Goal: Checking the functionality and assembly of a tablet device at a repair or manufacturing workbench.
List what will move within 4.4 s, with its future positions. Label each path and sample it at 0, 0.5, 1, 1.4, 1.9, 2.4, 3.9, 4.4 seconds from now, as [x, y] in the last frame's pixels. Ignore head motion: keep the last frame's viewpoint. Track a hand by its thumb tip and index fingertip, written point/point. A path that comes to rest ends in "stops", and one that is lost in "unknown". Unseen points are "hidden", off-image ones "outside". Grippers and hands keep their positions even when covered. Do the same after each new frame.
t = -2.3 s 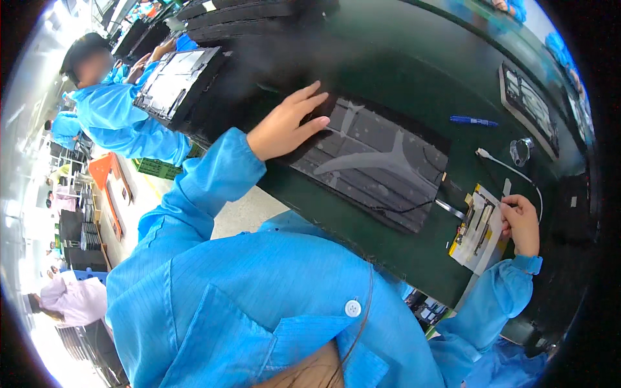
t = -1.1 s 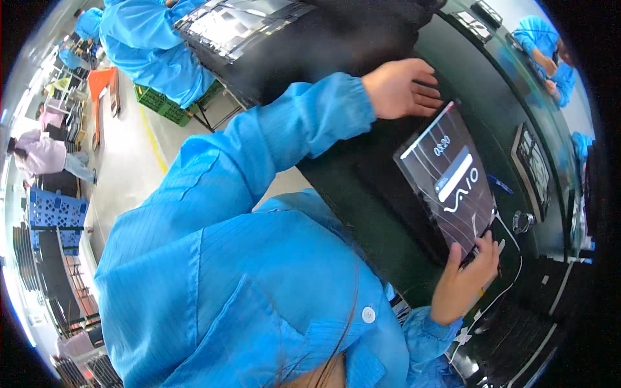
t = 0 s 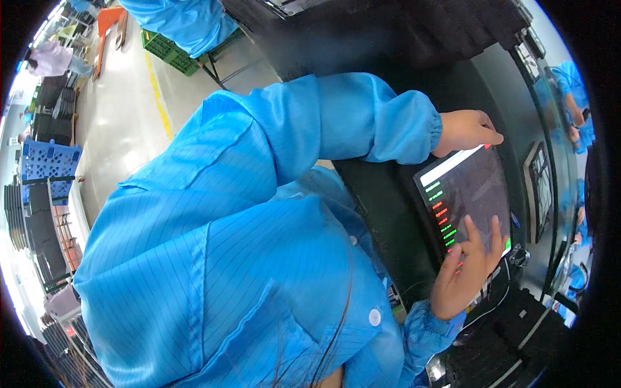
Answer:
black touchscreen tablet: [465, 206] [464, 205] [466, 198] [470, 196] [470, 207] [473, 208] [478, 208] [477, 203]
clear protective film with red tab: [465, 206] [464, 205] hidden hidden hidden [485, 240] hidden [498, 274]
left hand: [497, 141]/[490, 138] [498, 139]/[498, 147] [500, 139]/[511, 135] [471, 154]/[483, 145] [488, 127]/[473, 125] [499, 125]/[485, 137] [498, 121]/[495, 145] [495, 163]/[491, 150]
right hand: [461, 244]/[460, 249] [501, 205]/[509, 197] [496, 211]/[502, 206] [464, 224]/[474, 216] [512, 264]/[538, 240] [544, 275]/[533, 248] unknown

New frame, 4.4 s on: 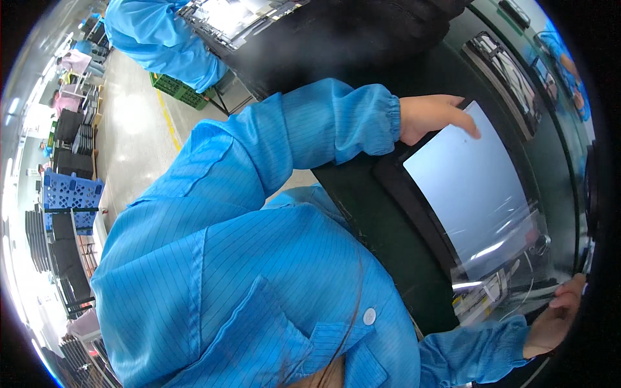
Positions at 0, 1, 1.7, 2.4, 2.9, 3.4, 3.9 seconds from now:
clear protective film with red tab: [509, 262] [471, 189] [470, 190] [472, 183] [465, 175] [466, 180] [462, 177]
left hand: [477, 138]/[477, 128] [468, 92]/[479, 127] [471, 97]/[477, 126] [466, 92]/[473, 121] [455, 73]/[463, 107] [451, 62]/[469, 96] [443, 61]/[459, 94]

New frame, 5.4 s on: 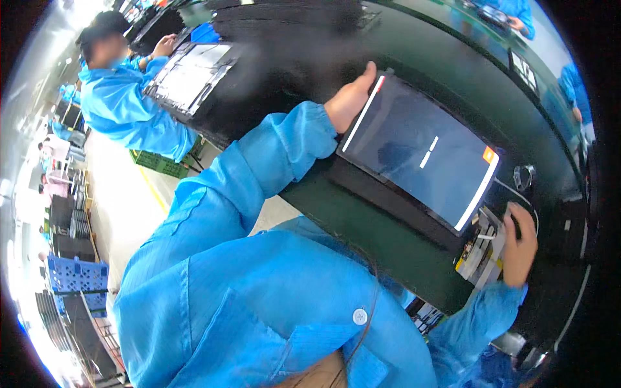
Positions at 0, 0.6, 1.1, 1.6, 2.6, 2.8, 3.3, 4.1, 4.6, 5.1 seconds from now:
left hand: [375, 68]/[402, 97] [379, 67]/[404, 98] [378, 69]/[403, 99] [374, 66]/[399, 95] [370, 67]/[392, 88] [369, 65]/[392, 88] [380, 68]/[406, 97] [380, 67]/[405, 95] [380, 66]/[401, 93] [390, 66]/[407, 91]
right hand: [511, 230]/[515, 218] [527, 281]/[532, 275] [497, 217]/[500, 199] [492, 204]/[500, 194] [490, 202]/[487, 201] [489, 204]/[488, 200] [527, 273]/[533, 268] [476, 220]/[512, 193] [490, 213]/[494, 199] [498, 204]/[506, 196]

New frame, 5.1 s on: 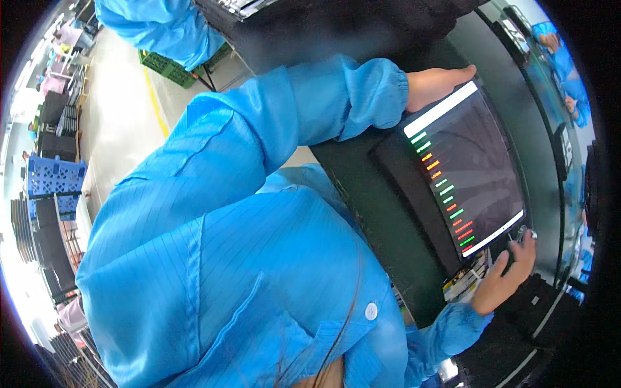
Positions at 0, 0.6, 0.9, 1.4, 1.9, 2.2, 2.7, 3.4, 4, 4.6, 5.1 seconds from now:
left hand: [473, 70]/[475, 101] [474, 74]/[475, 103] [466, 70]/[468, 102] [459, 66]/[463, 100] [447, 62]/[455, 87] [451, 58]/[460, 87] [448, 58]/[459, 87] [450, 58]/[459, 88] [451, 61]/[460, 90] [458, 64]/[470, 104] [466, 69]/[473, 106]
right hand: [505, 249]/[512, 245] [516, 245]/[518, 237] [506, 234]/[513, 227] [502, 241]/[506, 235] [493, 249]/[496, 242] [489, 248]/[493, 242] [490, 248]/[494, 242] [489, 248]/[492, 241] [490, 244]/[493, 238] [515, 195]/[509, 187] [514, 239]/[531, 228]

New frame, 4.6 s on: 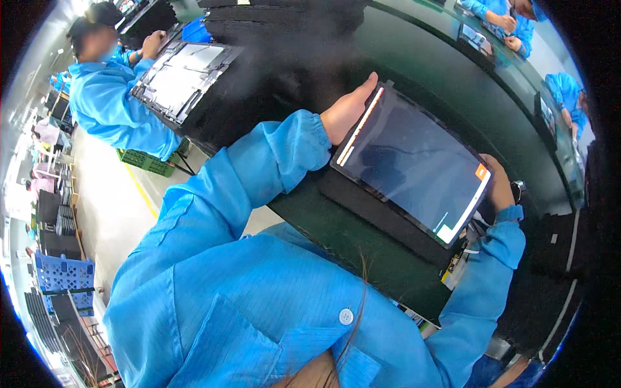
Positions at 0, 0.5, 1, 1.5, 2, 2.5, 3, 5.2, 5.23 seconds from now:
black touchscreen tablet: [412, 162] [417, 162] [418, 164] [417, 162] [415, 161] [414, 162] [412, 162] [406, 182] [406, 182]
blue marker pen: [492, 174] [492, 174] [492, 174] [492, 174] [492, 174] [492, 174] [492, 174] [502, 170] [504, 168]
left hand: [371, 78]/[396, 107] [379, 78]/[399, 107] [380, 76]/[398, 105] [377, 74]/[394, 99] [379, 77]/[395, 98] [376, 77]/[393, 97] [377, 77]/[395, 99] [426, 269]/[432, 259] [438, 279]/[443, 268]
right hand: [484, 162]/[477, 158] [500, 202]/[513, 182] [481, 226]/[502, 196] [476, 219]/[482, 213] [501, 231]/[502, 226] [493, 237]/[493, 234] [461, 250]/[470, 248] [503, 172]/[508, 157] [502, 170]/[507, 155]

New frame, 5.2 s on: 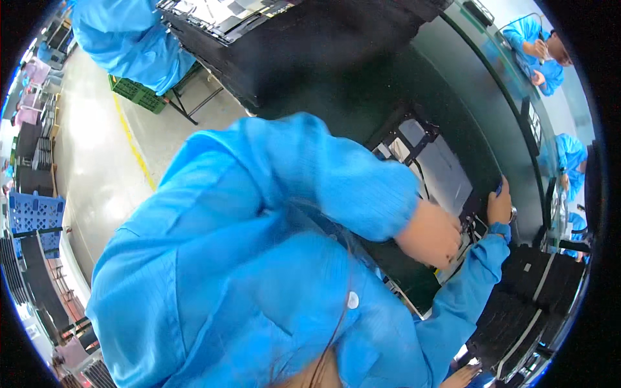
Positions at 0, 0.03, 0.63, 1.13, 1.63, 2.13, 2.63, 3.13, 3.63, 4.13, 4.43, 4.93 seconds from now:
black touchscreen tablet: [427, 173] [427, 173] [419, 179] [431, 166] [444, 151] [480, 92] [467, 63] stops
blue marker pen: [499, 189] [501, 188] [486, 251] [482, 267] [498, 233] [500, 210] stops
black tablet with exposed internals: hidden hidden hidden hidden hidden [234, 3] [234, 3] [234, 3] [238, 1] [274, 59] [401, 167] [419, 220]
left hand: [429, 258]/[435, 250] [435, 269]/[440, 261] [413, 233]/[442, 208] unknown
right hand: [499, 191]/[506, 181] [499, 190]/[506, 178] [491, 229]/[478, 223] [458, 231]/[460, 246] [494, 204]/[499, 202] [515, 193]/[516, 181] [523, 180]/[536, 184] [355, 125]/[360, 90] [272, 9]/[270, 19] [387, 143]/[374, 130] [464, 268]/[457, 235] [468, 293]/[469, 279]

